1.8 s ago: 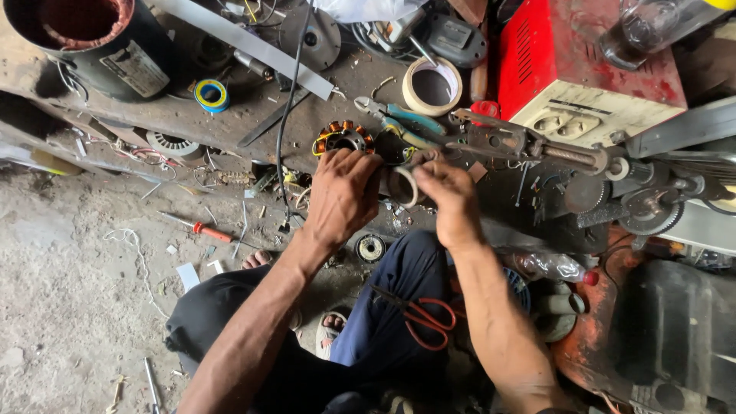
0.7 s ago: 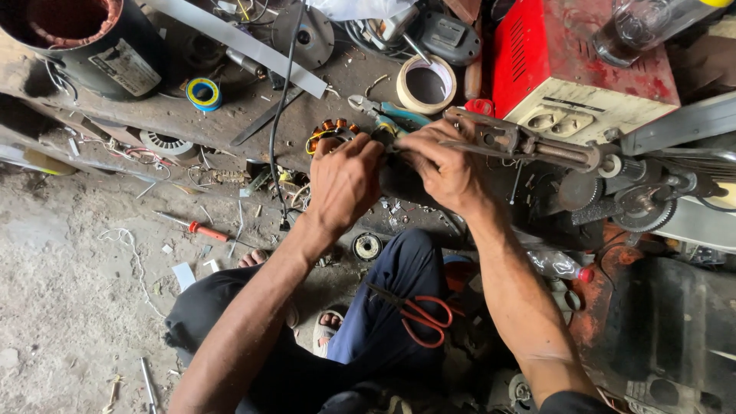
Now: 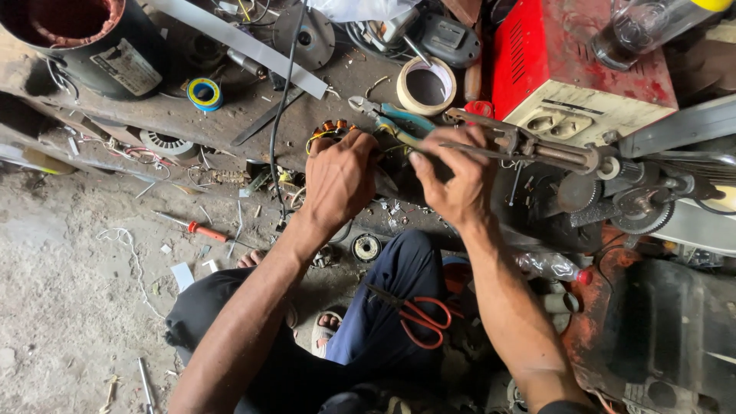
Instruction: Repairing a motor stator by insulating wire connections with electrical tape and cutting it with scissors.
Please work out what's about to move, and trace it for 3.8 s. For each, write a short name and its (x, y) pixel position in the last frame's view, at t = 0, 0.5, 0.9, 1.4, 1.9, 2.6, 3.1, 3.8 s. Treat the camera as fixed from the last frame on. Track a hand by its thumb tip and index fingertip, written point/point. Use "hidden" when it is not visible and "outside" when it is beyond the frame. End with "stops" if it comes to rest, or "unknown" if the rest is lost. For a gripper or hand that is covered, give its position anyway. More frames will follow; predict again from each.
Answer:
copper-wound stator with wires: (336, 138) (333, 141) (334, 139) (343, 135) (340, 129) (335, 141) (335, 157) (361, 172)
black electrical tape roll: (385, 184) (394, 194) (394, 183) hidden hidden hidden (463, 154) (463, 154)
left hand: (375, 156)/(375, 153) (384, 163)/(387, 159) (390, 166)/(391, 161) (391, 164)/(397, 153) (381, 156)/(390, 132) (301, 148)/(318, 123) (327, 181)/(329, 156) (352, 200)/(352, 176)
right hand: (413, 152)/(414, 147) (385, 168)/(384, 177) (392, 185)/(401, 208) (440, 153)/(443, 156) (402, 159)/(402, 138) (383, 155)/(385, 144) (338, 182)/(347, 162) (404, 186)/(371, 163)

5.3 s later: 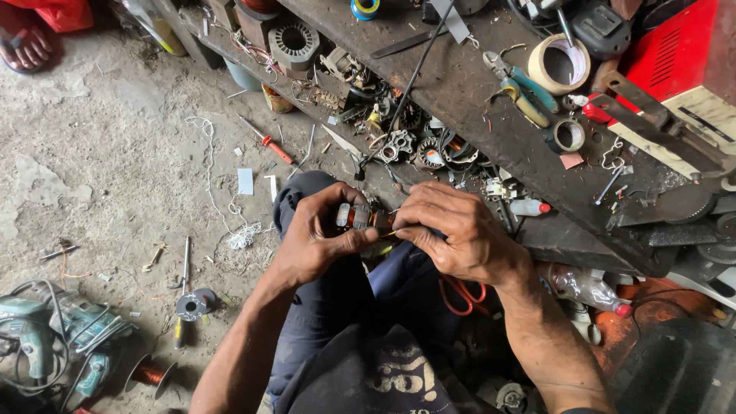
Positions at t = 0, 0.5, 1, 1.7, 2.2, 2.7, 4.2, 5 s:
copper-wound stator with wires: (366, 219) (368, 231) (365, 254) (485, 107) (482, 76) (474, 81) (493, 69) (490, 93)
left hand: (377, 238)/(368, 219) (377, 253)/(371, 223) (376, 280)/(373, 255) (488, 148)/(490, 124) (479, 111)/(472, 87) (475, 110)/(481, 87) (482, 91)/(499, 65) (496, 118)/(507, 99)
right hand: (397, 227)/(397, 228) (399, 241)/(398, 243) (394, 244)/(396, 250) (510, 137)/(506, 122) (515, 99)/(511, 82) (511, 86)/(489, 76) (513, 69)/(512, 66) (510, 114)/(511, 99)

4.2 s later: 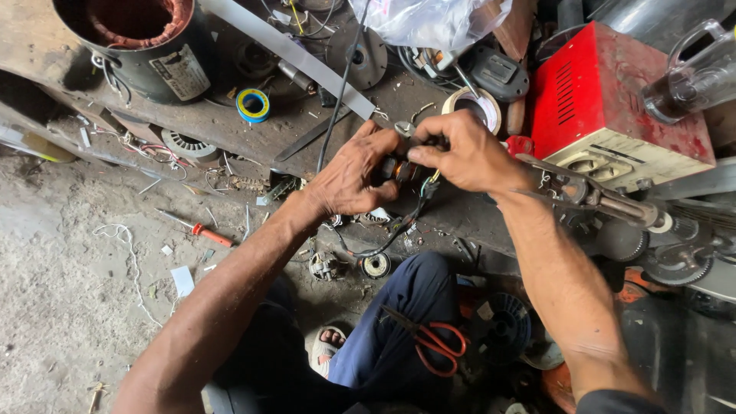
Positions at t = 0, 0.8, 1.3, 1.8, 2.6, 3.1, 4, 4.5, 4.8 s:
copper-wound stator with wires: (398, 163) (402, 180) (403, 180) (403, 180) (399, 184) (398, 192) (401, 188) (399, 184) (399, 182)
thin white insulating sleeve: hidden hidden hidden hidden (547, 228) (547, 232) (431, 222) (428, 189) (423, 186)
left hand: (394, 188)/(402, 162) (414, 205)/(419, 184) (418, 200)/(422, 186) (423, 200)/(419, 191) (420, 196)/(417, 184) (420, 199)/(419, 186) (420, 195)/(418, 187) (418, 200)/(411, 170) (426, 200)/(416, 163)
right hand: (416, 157)/(414, 155) (427, 195)/(423, 181) (434, 204)/(428, 178) (435, 193)/(428, 192) (541, 244)/(542, 244) (559, 260)/(561, 263) (439, 253)/(443, 252) (426, 224)/(431, 220) (423, 215)/(427, 212)

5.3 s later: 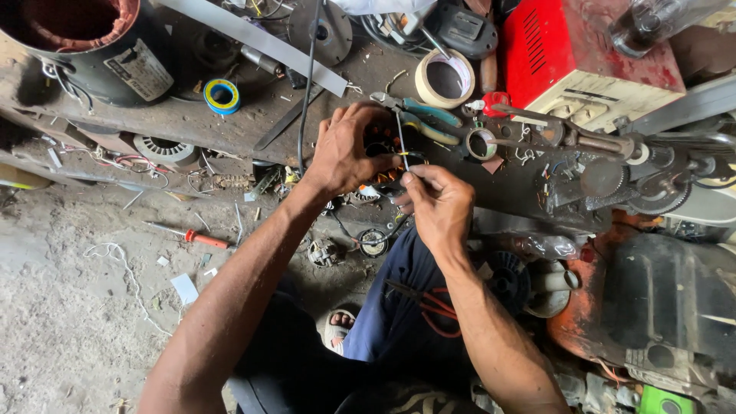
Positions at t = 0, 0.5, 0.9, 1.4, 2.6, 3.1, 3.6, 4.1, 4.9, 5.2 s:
copper-wound stator with wires: (379, 147) (382, 154) (381, 161) (382, 158) (388, 164) (381, 156) (391, 165) (375, 152) (378, 164) (383, 170)
thin white insulating sleeve: (401, 141) (404, 162) (400, 167) (406, 164) (406, 163) (404, 166) (402, 134) (402, 135) (397, 147) (396, 151)
left hand: (404, 166)/(391, 121) (409, 160)/(407, 144) (401, 157)/(408, 157) (396, 152)/(413, 153) (390, 152)/(402, 150) (396, 158)/(407, 155) (393, 157)/(408, 147) (387, 131)/(386, 120) (382, 118)/(386, 136) (379, 138)/(390, 141)
right hand: (408, 177)/(408, 172) (409, 177)/(405, 174) (410, 179)/(410, 168) (409, 171)/(405, 165) (411, 173)/(418, 168) (407, 172)/(413, 165) (412, 174)/(421, 164) (395, 172)/(405, 172) (405, 175)/(409, 181) (406, 179)/(406, 187)

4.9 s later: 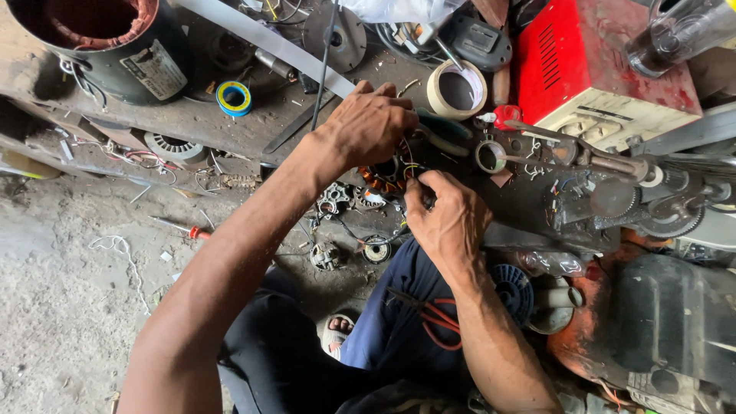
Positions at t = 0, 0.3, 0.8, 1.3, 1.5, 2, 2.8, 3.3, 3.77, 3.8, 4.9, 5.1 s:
copper-wound stator with wires: (386, 170) (392, 177) (396, 169) (397, 175) (395, 180) (397, 182) (393, 174) (390, 168) (396, 179) (396, 180) (390, 176) (387, 177)
thin white insulating sleeve: (407, 154) (405, 158) (409, 158) (411, 168) (413, 172) (417, 178) (421, 178) (413, 179) (415, 187) (414, 188) (409, 191) (406, 191)
left hand: (393, 124)/(397, 143) (389, 145)/(400, 147) (401, 160)/(407, 155) (401, 167)/(412, 159) (407, 169)/(419, 164) (415, 169)/(423, 170) (415, 173)/(420, 173) (410, 175)/(418, 159) (414, 179)/(411, 181) (414, 177)/(409, 179) (405, 188)/(403, 168) (401, 187)/(399, 167)
right hand: (414, 183)/(417, 189) (414, 187)/(414, 196) (412, 183)/(411, 176) (414, 184)/(406, 181) (414, 179)/(407, 177) (419, 180)/(424, 181) (417, 181)/(424, 182) (415, 180)/(415, 181) (420, 196)/(418, 193) (418, 198)/(417, 194) (422, 175)/(418, 168) (417, 174)/(409, 167)

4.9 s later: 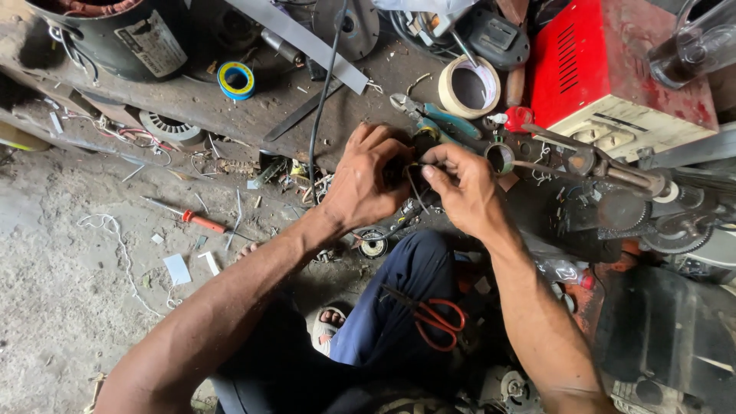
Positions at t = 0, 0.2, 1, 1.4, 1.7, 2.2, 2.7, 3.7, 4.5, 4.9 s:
copper-wound stator with wires: (397, 170) (393, 170) (383, 168) (390, 171) (392, 158) (387, 163) (387, 164) (380, 162) stops
red-handled scissors: (425, 314) (425, 314) (425, 314) (425, 314) (425, 314) (425, 314) (425, 314) (425, 314) (487, 266) (454, 206)
thin white insulating sleeve: (414, 186) (412, 186) (413, 190) (413, 193) (403, 169) (409, 168) (407, 162) (403, 151) stops
left hand: (412, 183)/(411, 162) (408, 181)/(407, 162) (401, 183)/(400, 168) (406, 184)/(410, 164) (410, 171)/(410, 164) (408, 167)/(409, 164) (408, 170)/(403, 171) (399, 188)/(403, 152) (387, 198)/(375, 136) (381, 198)/(355, 123)
right hand: (429, 171)/(425, 163) (424, 170)/(416, 162) (412, 166)/(408, 165) (410, 170)/(413, 171) (415, 168)/(411, 170) (425, 169)/(414, 160) (415, 150)/(410, 155) (444, 264)/(452, 255) (466, 280)/(496, 260) (455, 221)/(481, 200)

